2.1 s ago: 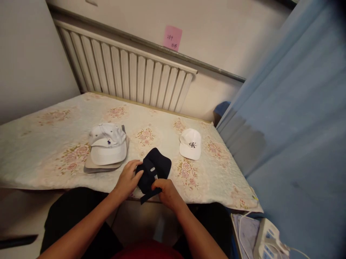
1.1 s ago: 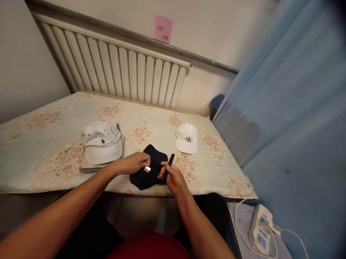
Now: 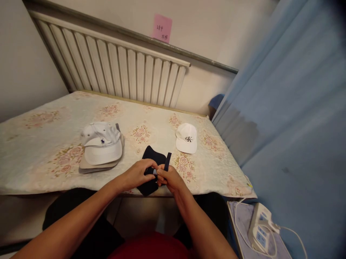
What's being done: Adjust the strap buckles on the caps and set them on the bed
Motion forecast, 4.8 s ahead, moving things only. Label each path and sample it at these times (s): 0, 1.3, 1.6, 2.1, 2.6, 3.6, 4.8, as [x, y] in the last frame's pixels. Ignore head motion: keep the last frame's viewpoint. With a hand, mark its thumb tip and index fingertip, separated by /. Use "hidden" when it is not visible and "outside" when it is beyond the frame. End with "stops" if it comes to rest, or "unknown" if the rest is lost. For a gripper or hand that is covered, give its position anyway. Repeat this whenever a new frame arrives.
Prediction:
left hand: [154, 175]/[157, 171] [141, 165]/[143, 161] [140, 167]/[142, 162] [140, 167]/[141, 163] [139, 166]/[141, 163] [141, 167]/[143, 163] [145, 170]/[144, 165]
right hand: [156, 170]/[158, 172] [157, 162]/[154, 167] [153, 166]/[152, 172] [153, 167]/[152, 173] [152, 167]/[152, 173] [150, 167]/[150, 174] [145, 168]/[147, 172]

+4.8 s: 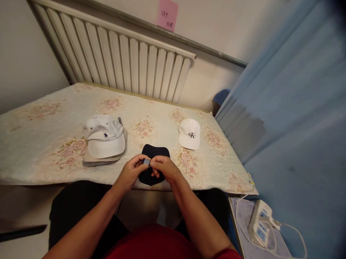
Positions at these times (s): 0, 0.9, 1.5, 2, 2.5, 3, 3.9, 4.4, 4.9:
dark navy baseball cap: [153, 163] [153, 164] [153, 165] [153, 166] [153, 167] [155, 168] [156, 171] [154, 169] [153, 170]
left hand: [149, 165]/[149, 160] [150, 165]/[148, 161] [149, 158]/[152, 161] [145, 161]/[148, 165] [146, 168]/[141, 169] [150, 169]/[144, 169] [150, 165]/[153, 166] [143, 164]/[144, 162] [141, 163]/[143, 161]
right hand: [150, 163]/[152, 167] [149, 172]/[150, 161] [152, 169]/[150, 165] [158, 169]/[156, 165] [159, 173]/[156, 165] [160, 169]/[159, 167] [160, 170]/[162, 174] [168, 168]/[163, 168] [166, 166]/[163, 162]

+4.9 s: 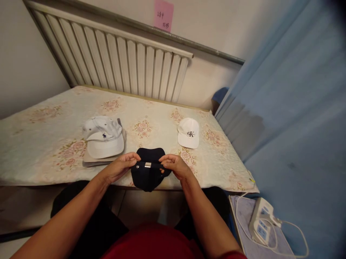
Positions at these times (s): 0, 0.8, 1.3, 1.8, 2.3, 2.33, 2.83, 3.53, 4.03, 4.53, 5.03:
left hand: [138, 162]/[140, 161] [146, 164]/[147, 164] [144, 175]/[149, 167] [149, 168]/[146, 167] [147, 169]/[147, 167] [146, 169]/[147, 167] [144, 171]/[146, 166] [143, 165]/[141, 169] [145, 169]/[141, 170] [145, 171]/[141, 169] [144, 173]/[142, 169]
right hand: [162, 165]/[160, 161] [150, 175]/[150, 176] [151, 177]/[148, 170] [151, 172]/[151, 167] [151, 172]/[148, 167] [151, 172]/[148, 168] [154, 170]/[151, 169] [155, 171]/[152, 169] [156, 171]/[154, 169] [157, 173]/[157, 168] [159, 172]/[156, 172]

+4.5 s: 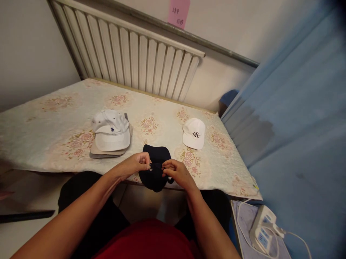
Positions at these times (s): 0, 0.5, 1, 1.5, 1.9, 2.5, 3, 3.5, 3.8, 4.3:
left hand: [152, 167]/[148, 165] [151, 169]/[149, 166] [151, 170]/[149, 165] [150, 169]/[149, 165] [151, 170]/[150, 166] [150, 170]/[150, 166] [152, 159]/[155, 162] [155, 174]/[154, 173] [155, 175]/[151, 178] [153, 174]/[149, 177]
right hand: [163, 171]/[163, 166] [165, 170]/[162, 170] [164, 170]/[161, 169] [163, 173]/[159, 172] [161, 173]/[158, 172] [158, 172]/[157, 175] [157, 171]/[158, 174] [160, 177]/[157, 178] [159, 176]/[157, 178] [163, 176]/[161, 176]

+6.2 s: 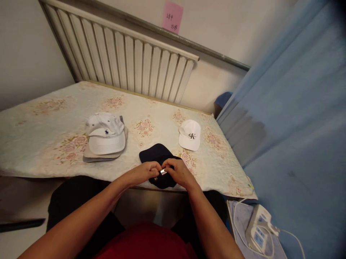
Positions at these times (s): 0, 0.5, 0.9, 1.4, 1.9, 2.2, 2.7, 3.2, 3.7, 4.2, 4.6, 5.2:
dark navy baseball cap: [160, 165] [160, 164] [160, 164] [160, 164] [160, 165] [161, 167] [165, 165] [182, 155] [172, 146] [170, 145] [167, 146] [167, 156]
left hand: [159, 174]/[161, 174] [158, 176]/[159, 175] [154, 177]/[156, 168] [155, 179]/[160, 176] [160, 184]/[164, 182] [156, 197]/[167, 188] [170, 177]/[166, 179] [180, 136]/[180, 139] [170, 139]/[172, 131] [168, 143]/[168, 135] [165, 145]/[164, 143] [148, 150]/[145, 151]
right hand: [167, 168]/[162, 169] [163, 172]/[160, 171] [164, 170]/[161, 168] [164, 170]/[161, 169] [171, 167]/[168, 167] [180, 170]/[177, 169] [192, 170]/[190, 169] [158, 193]/[152, 189] [165, 171]/[167, 159] [171, 152]/[160, 148] [170, 153]/[164, 149] [174, 151]/[168, 155]

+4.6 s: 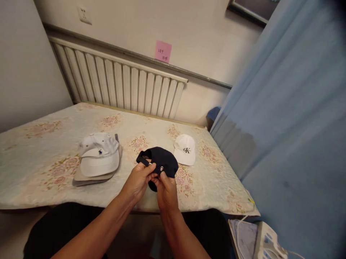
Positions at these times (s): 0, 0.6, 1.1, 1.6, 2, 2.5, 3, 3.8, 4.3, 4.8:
dark navy baseball cap: [159, 164] [160, 175] [157, 179] [155, 179] [155, 179] [156, 180] [156, 181] stops
left hand: [158, 164]/[157, 162] [140, 170]/[137, 171] [150, 179]/[150, 170] [149, 179]/[148, 173] [150, 182]/[148, 176] [151, 186]/[149, 185] [150, 188]/[147, 188] [148, 182]/[145, 189] [149, 185]/[144, 191] [149, 186]/[143, 192]
right hand: [163, 171]/[158, 167] [167, 169]/[161, 174] [159, 173]/[154, 185] [158, 180]/[159, 182] [153, 184]/[155, 182] [152, 184]/[151, 185] [152, 185]/[155, 186] [150, 188]/[150, 185] [149, 188]/[149, 188] [147, 190]/[148, 185]

